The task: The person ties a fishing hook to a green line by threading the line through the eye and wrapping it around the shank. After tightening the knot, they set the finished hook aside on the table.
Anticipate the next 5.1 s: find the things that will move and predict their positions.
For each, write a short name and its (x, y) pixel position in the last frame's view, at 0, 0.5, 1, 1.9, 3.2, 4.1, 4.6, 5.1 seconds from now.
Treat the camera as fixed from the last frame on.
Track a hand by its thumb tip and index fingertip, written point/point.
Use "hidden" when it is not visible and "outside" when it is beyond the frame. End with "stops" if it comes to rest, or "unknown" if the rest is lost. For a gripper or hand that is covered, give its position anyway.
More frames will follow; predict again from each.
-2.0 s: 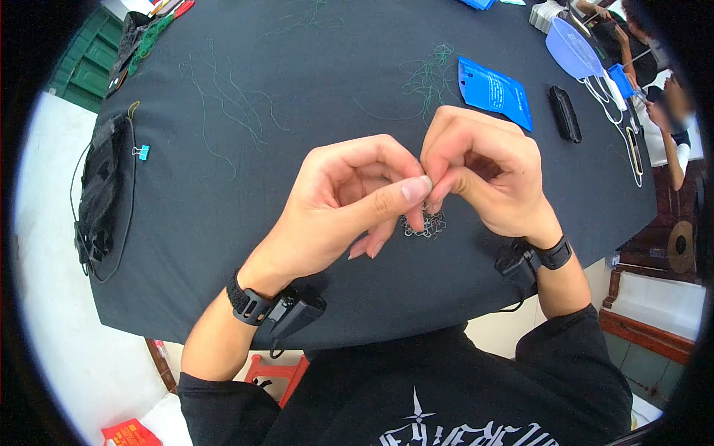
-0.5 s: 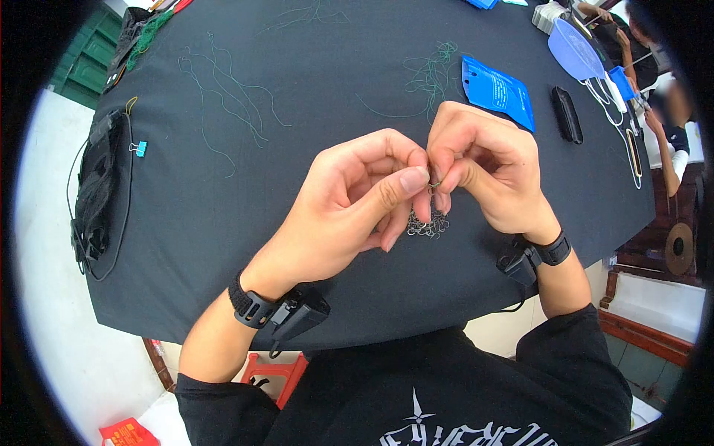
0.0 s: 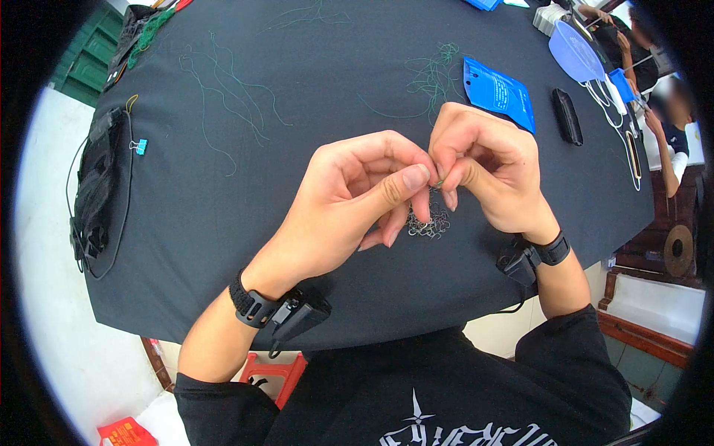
green fishing line: (438, 183) (441, 183) (442, 179) (441, 177) (441, 167) (437, 179) (448, 190) (461, 213)
small metal fishing hook: (435, 184) (438, 184) (440, 181) (434, 183) (440, 172) (435, 187) (444, 202) (447, 229)
left hand: (423, 168)/(431, 173) (424, 176)/(432, 177) (429, 180)/(436, 178) (425, 182)/(424, 178) (430, 191)/(437, 165) (431, 195)/(429, 193) (436, 212)/(437, 205) (440, 235)/(437, 232)
right hand: (441, 171)/(439, 172) (447, 166)/(443, 168) (447, 166)/(441, 166) (449, 164)/(443, 165) (449, 146)/(437, 149) (444, 151)/(439, 158) (468, 157)/(454, 152) (535, 151)/(497, 139)

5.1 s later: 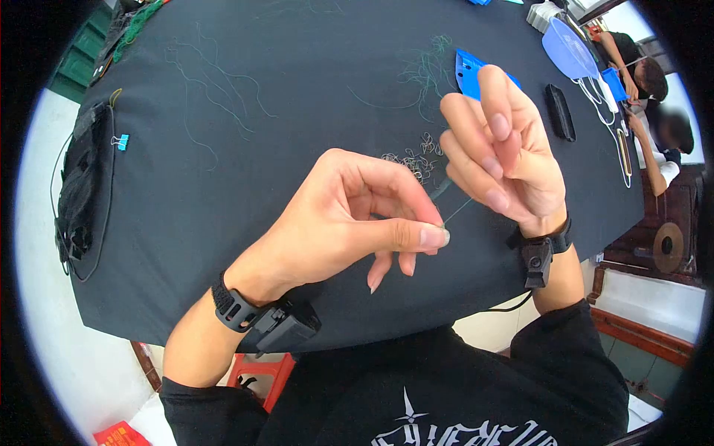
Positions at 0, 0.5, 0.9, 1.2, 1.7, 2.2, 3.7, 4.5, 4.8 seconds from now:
green fishing line: (460, 209) (460, 195) (436, 179) (397, 120) (396, 122) (398, 116) (395, 101) (395, 113) (372, 77)
small metal fishing hook: (443, 225) (441, 220) (437, 204) (433, 194) (436, 195) (433, 193) (424, 162) (368, 105) (302, 62)
left hand: (435, 232)/(431, 229) (435, 228)/(432, 225) (427, 213)/(428, 206) (426, 203)/(427, 196) (427, 205)/(435, 200) (427, 201)/(427, 198) (413, 170)/(418, 168) (356, 104)/(358, 109) (288, 64)/(297, 67)
right hand: (541, 143)/(500, 129) (509, 131)/(511, 118) (460, 160)/(451, 133) (435, 194)/(431, 175) (435, 193)/(430, 176) (436, 190)/(430, 177) (432, 156)/(429, 147) (434, 113)/(431, 110) (464, 126)/(459, 123)

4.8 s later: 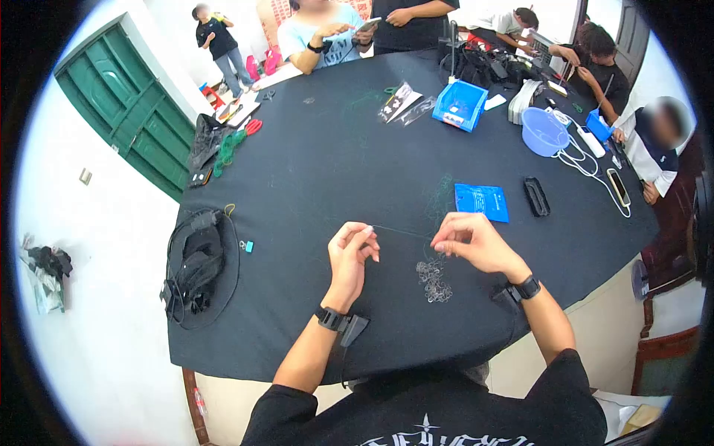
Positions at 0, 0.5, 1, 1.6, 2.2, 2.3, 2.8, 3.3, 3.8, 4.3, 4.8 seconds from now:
green fishing line: (402, 232) (375, 237) (291, 210) (280, 227) (285, 218) (281, 219) (288, 224) (297, 230) stops
small metal fishing hook: (373, 227) (304, 212) hidden hidden hidden hidden hidden hidden hidden hidden hidden
small metal fishing hook: hidden hidden hidden hidden hidden hidden hidden hidden (440, 248) (413, 243) (411, 248)
left hand: (367, 229)/(371, 229) (300, 212)/(302, 213) (274, 195)/(273, 196) (271, 186)/(272, 187) (270, 173)/(270, 174) (267, 175)/(267, 174) (341, 188)/(339, 217) (383, 229)/(387, 241) (387, 230)/(392, 238) (409, 253)/(407, 241) (406, 253)/(402, 239)
right hand: (439, 248)/(438, 246) (472, 279)/(468, 274) unknown

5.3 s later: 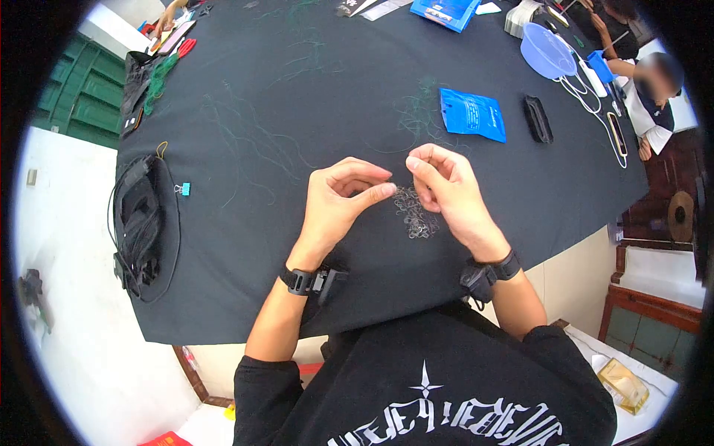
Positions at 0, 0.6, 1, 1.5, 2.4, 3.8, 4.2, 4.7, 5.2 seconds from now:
small metal fishing hook: (407, 159) (382, 172) (344, 152) (328, 146) (348, 152) (349, 154) (361, 161) (359, 159) (349, 156)
green fishing line: hidden hidden (394, 142) (379, 144) (378, 154) (358, 135) (367, 155) (368, 153) (352, 142)
left hand: (388, 188)/(387, 175) (375, 174)/(380, 170) (343, 154)/(349, 151) (323, 148)/(332, 147) (344, 152)/(349, 152) (345, 157)/(356, 155) (355, 164)/(364, 159) (355, 164)/(363, 159) (342, 160)/(355, 156)
right hand: (411, 161)/(407, 165) (387, 175)/(386, 177) (391, 167)/(394, 160) (388, 149)/(392, 144) (399, 157)/(401, 153) (392, 135)/(383, 138) (384, 156)/(379, 145) (386, 154)/(386, 144) (377, 166)/(375, 159)

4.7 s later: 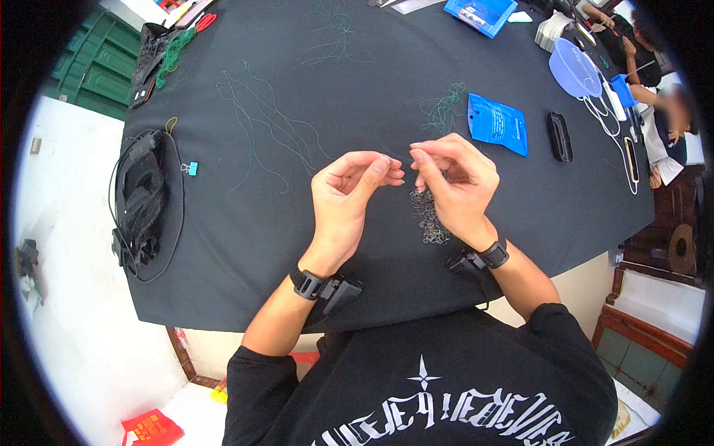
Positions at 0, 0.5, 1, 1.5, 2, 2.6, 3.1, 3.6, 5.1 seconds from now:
small metal fishing hook: (387, 158) (376, 154) (381, 156) (395, 161) (394, 162) (401, 166) (411, 176) (403, 172) hidden
green fishing line: (399, 154) (383, 140) (390, 152) (398, 160) (401, 163) (405, 164) (411, 170) (403, 158) (423, 134)
left hand: (382, 163)/(391, 158) (369, 158)/(383, 154) (373, 160)/(384, 157) (388, 166)/(397, 165) (384, 165)/(395, 163) (394, 171)/(403, 171) (408, 180)/(414, 181) (399, 176)/(405, 177) (354, 141)/(361, 143)
right hand: (416, 157)/(417, 146) (405, 168)/(405, 161) (406, 156)/(400, 145) (407, 154)/(402, 156) (410, 150)/(405, 153) (409, 154)/(409, 158) (407, 158)/(410, 162) (414, 147)/(413, 155) (541, 91)/(534, 91)

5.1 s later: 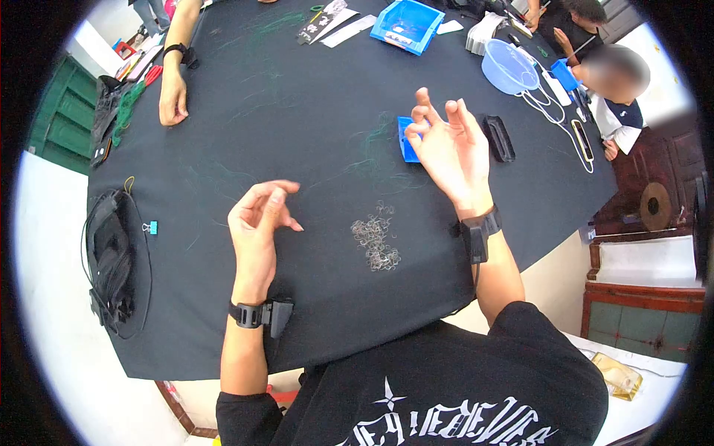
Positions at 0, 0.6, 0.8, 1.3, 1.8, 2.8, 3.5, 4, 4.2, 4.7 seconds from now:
small metal fishing hook: hidden (325, 227) (316, 220) (320, 204) (317, 204) (329, 213) (349, 224) stops
green fishing line: (340, 175) (331, 205) (333, 194) (318, 196) (329, 205) (333, 203) (342, 214) (333, 182) (345, 218) (344, 221)
left hand: (281, 191)/(289, 191) (322, 229)/(333, 230) (313, 222)/(328, 222) (310, 212)/(326, 209) (307, 210)/(322, 203) (319, 218)/(334, 219) (347, 233)/(345, 228) stops
right hand: (459, 103)/(450, 105) (352, 193)/(344, 198) (339, 228)/(334, 221) (336, 213)/(335, 196) (365, 187)/(336, 164) (344, 204)/(344, 192) (351, 208)/(352, 199) (353, 214)/(352, 205) (352, 217)/(350, 206) (350, 221)/(346, 211)

